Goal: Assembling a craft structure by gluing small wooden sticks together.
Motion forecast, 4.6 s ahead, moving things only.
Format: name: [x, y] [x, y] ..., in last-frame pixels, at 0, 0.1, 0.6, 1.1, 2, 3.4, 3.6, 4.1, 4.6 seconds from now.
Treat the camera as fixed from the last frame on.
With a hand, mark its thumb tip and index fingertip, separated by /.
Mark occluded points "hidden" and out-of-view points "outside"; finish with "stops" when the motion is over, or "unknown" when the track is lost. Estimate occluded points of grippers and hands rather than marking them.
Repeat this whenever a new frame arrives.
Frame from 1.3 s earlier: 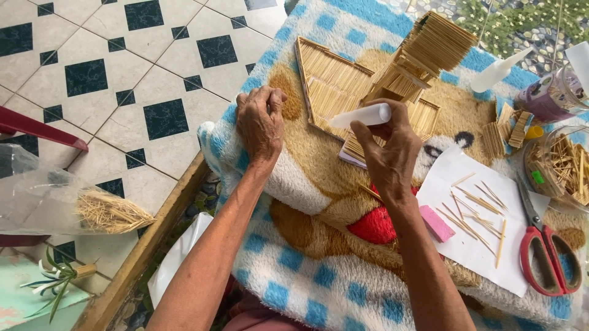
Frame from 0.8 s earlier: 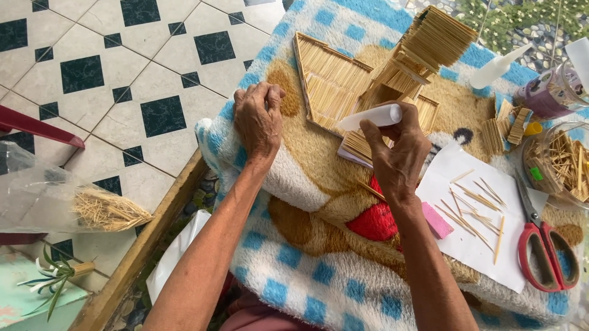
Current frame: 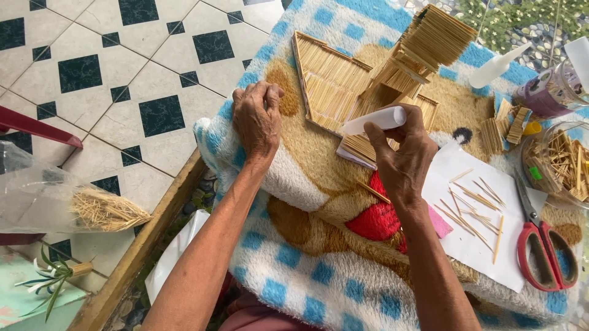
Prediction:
small white glue bottle: [379, 120] [379, 120] [382, 117] [381, 117] [378, 117] [368, 101] [369, 101] [369, 111] [364, 115]
right hand: [367, 125]/[389, 111] [369, 125]/[389, 112] [371, 123]/[392, 109] [370, 121]/[391, 109] [369, 119]/[391, 109] [354, 107]/[380, 94] [356, 108]/[381, 95] [360, 119]/[376, 100] [355, 126]/[365, 106]

